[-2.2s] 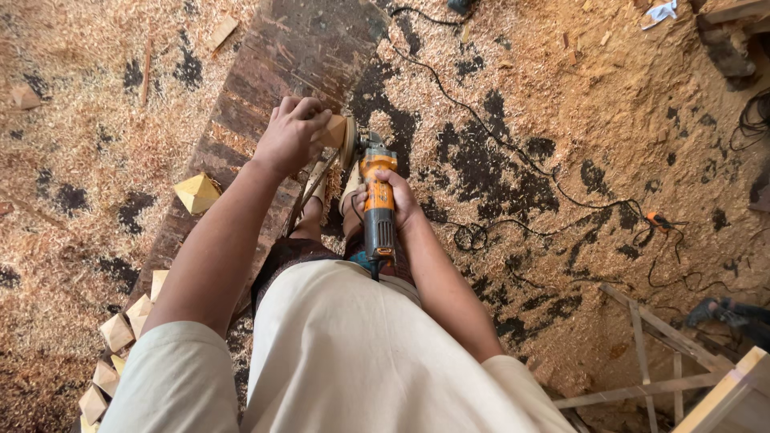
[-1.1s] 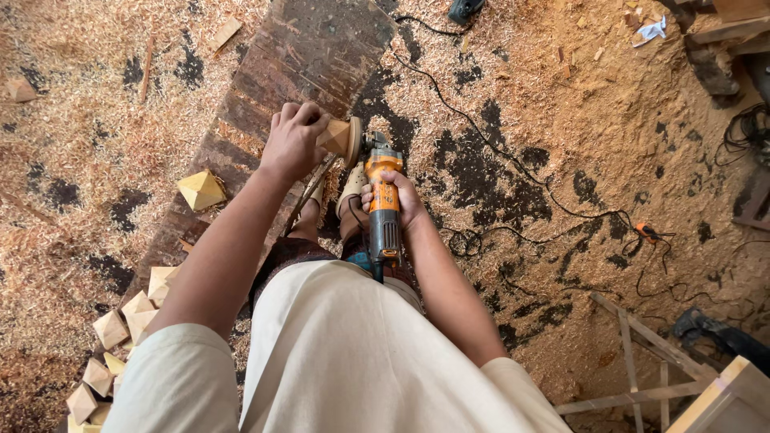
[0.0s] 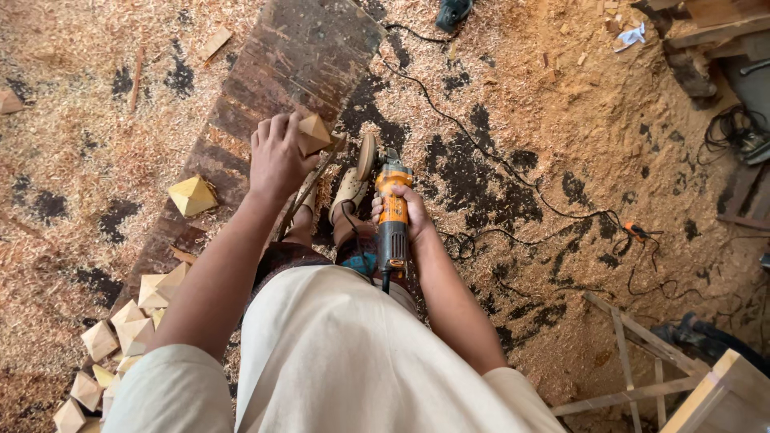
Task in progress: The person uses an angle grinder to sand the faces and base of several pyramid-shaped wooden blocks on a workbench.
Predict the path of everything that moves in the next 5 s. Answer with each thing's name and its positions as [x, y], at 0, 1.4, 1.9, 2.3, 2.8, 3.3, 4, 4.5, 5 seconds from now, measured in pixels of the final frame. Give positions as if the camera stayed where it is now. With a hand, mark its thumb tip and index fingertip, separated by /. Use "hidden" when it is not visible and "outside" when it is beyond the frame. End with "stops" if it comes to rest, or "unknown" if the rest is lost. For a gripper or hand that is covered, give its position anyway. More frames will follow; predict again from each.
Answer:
orange angle grinder: [392, 203] [376, 198] [375, 185] [369, 181] [381, 182] [383, 180] [378, 184] [366, 179] [368, 177]
tan wooden pyramid block: [313, 133] [326, 145] [320, 142] stops
left hand: [309, 160]/[295, 118] [309, 158]/[321, 128] [313, 161]/[308, 126] stops
right hand: [393, 189]/[377, 193] [373, 182]/[357, 182] [360, 194]/[360, 182] [353, 191]/[357, 182] [365, 188]/[371, 184] [365, 185]/[371, 179] [362, 191]/[365, 182] [349, 189]/[358, 181] [353, 187]/[358, 180]

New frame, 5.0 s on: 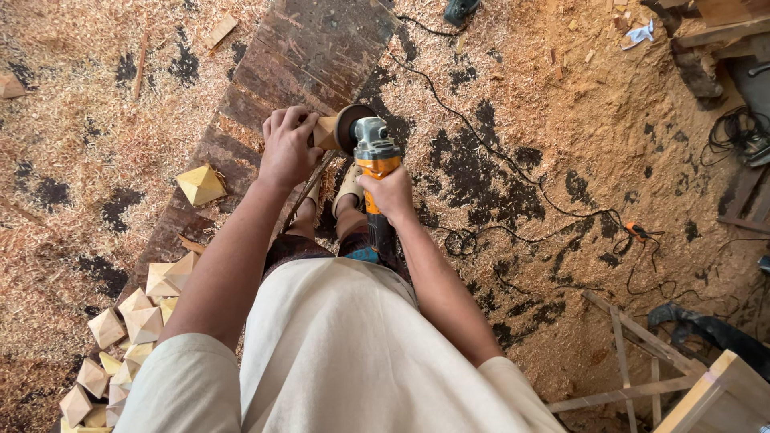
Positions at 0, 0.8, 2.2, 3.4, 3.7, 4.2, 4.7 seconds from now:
orange angle grinder: [378, 170] [404, 176] [402, 179] [395, 179] [377, 175] [413, 177] [441, 170]
left hand: [319, 155]/[315, 118] [324, 160]/[292, 129] [297, 147]/[297, 106] [318, 164]/[309, 127] [317, 163]/[310, 127] [318, 166]/[305, 119] [329, 160]/[317, 116]
right hand: [362, 180]/[367, 173] [388, 182]/[394, 178] [385, 187]/[393, 182] [377, 186]/[384, 181] [361, 184]/[365, 174] [396, 186]/[402, 178] [426, 174]/[428, 170]

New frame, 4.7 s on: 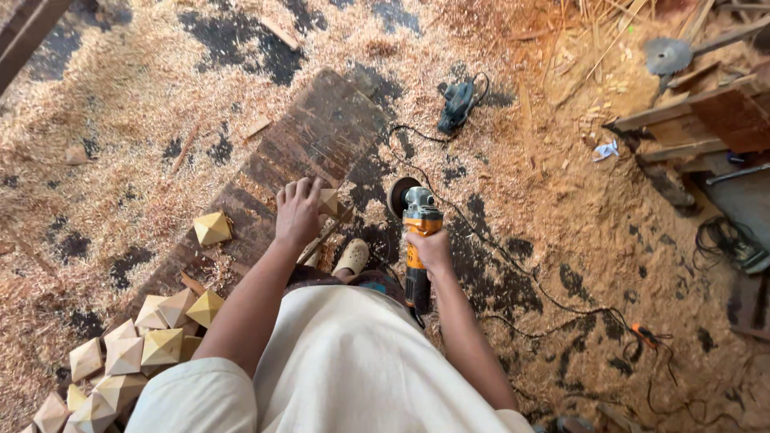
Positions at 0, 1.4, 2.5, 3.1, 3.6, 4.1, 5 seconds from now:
orange angle grinder: [420, 231] [382, 197] [375, 242] [365, 246] [366, 245] [365, 243] [381, 251]
tan wooden pyramid block: [327, 201] [193, 278] [182, 278] stops
yellow wooden pyramid block: [212, 227] [212, 227] [283, 205] [332, 187] stops
left hand: [322, 215]/[316, 177] [182, 264]/[150, 257] [288, 223]/[270, 192] [323, 204]/[326, 175] [322, 203]/[327, 175] [322, 203]/[327, 179] [322, 211]/[320, 173]
right hand: [406, 234]/[408, 231] [370, 211]/[374, 200] [366, 239]/[365, 231] [368, 230]/[352, 229] [366, 229]/[353, 231] [365, 225]/[352, 226] [383, 237]/[370, 236]

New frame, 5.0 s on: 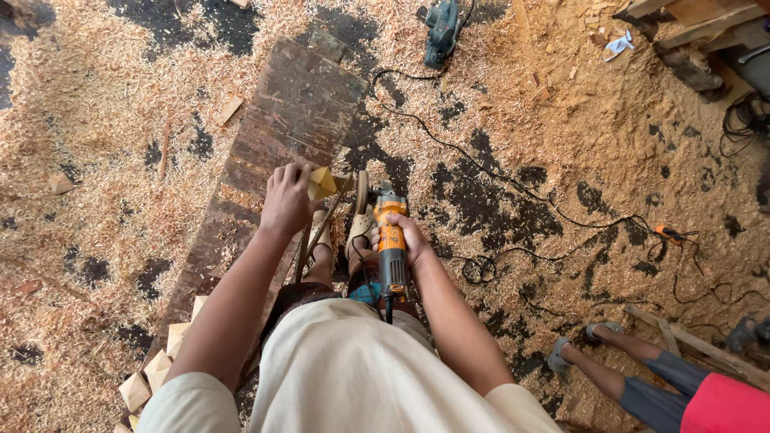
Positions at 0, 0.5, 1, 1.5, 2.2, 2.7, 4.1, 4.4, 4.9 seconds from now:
orange angle grinder: [390, 232] [372, 234] [370, 230] [382, 230] [374, 233] [373, 232] [374, 233] [373, 236] [382, 219]
left hand: [319, 206]/[306, 167] [311, 204]/[314, 172] [311, 203]/[313, 172] [293, 192]/[299, 152] [315, 208]/[314, 177] [316, 207]/[314, 176] [315, 212]/[314, 181] [310, 209]/[314, 181] [313, 213]/[299, 178]
right hand: [388, 219]/[375, 217] [368, 219]/[358, 224] [366, 216]/[356, 221] [379, 217]/[365, 220] [368, 218]/[358, 221] [368, 218]/[359, 224] [369, 220]/[357, 223] [368, 221]/[358, 228] [373, 230]/[373, 219]

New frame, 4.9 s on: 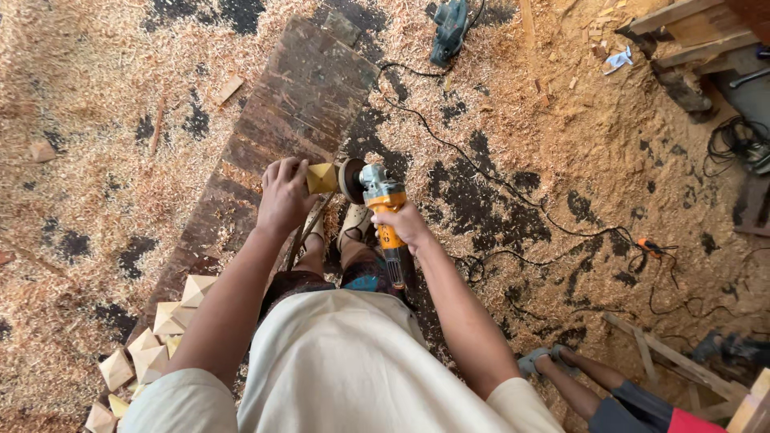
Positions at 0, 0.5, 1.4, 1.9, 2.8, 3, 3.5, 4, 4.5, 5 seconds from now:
orange angle grinder: [385, 209] [368, 208] [371, 206] [394, 210] [366, 204] [368, 206] [377, 205] [371, 206] [365, 204] [375, 203]
right hand: [376, 220]/[375, 208] [354, 223]/[362, 208] [357, 218]/[365, 206] [380, 220]/[385, 215] [351, 217]/[360, 203] [352, 219]/[362, 206] [362, 218]/[368, 210] [356, 219]/[368, 213] [352, 216]/[360, 207] [360, 216]/[366, 208]

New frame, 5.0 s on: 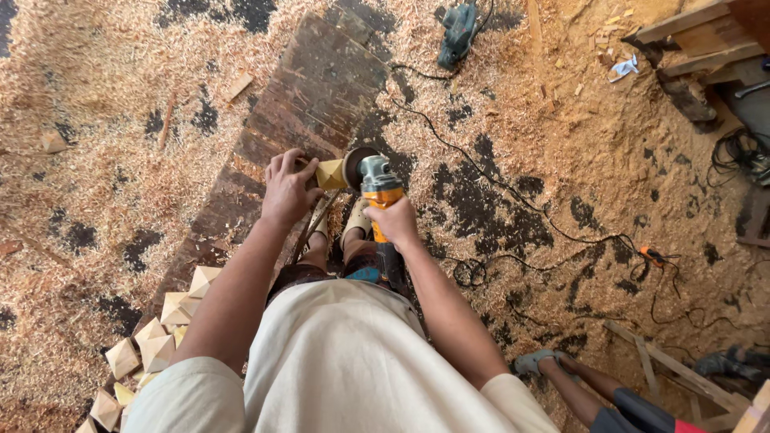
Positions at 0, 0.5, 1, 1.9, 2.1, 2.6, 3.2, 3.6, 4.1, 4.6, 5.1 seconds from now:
orange angle grinder: [383, 201] [404, 208] [408, 212] [374, 200] [395, 205] [402, 208] [373, 203] [372, 203] [376, 204] [391, 202] [367, 200]
right hand: [368, 213]/[374, 205] [388, 214]/[397, 208] [392, 220]/[398, 214] [361, 212]/[368, 206] [379, 212]/[386, 207] [387, 217]/[392, 212] [359, 216]/[363, 208] [357, 215]/[366, 207] [362, 216]/[367, 207] [376, 211]/[384, 210] [355, 213]/[370, 204]

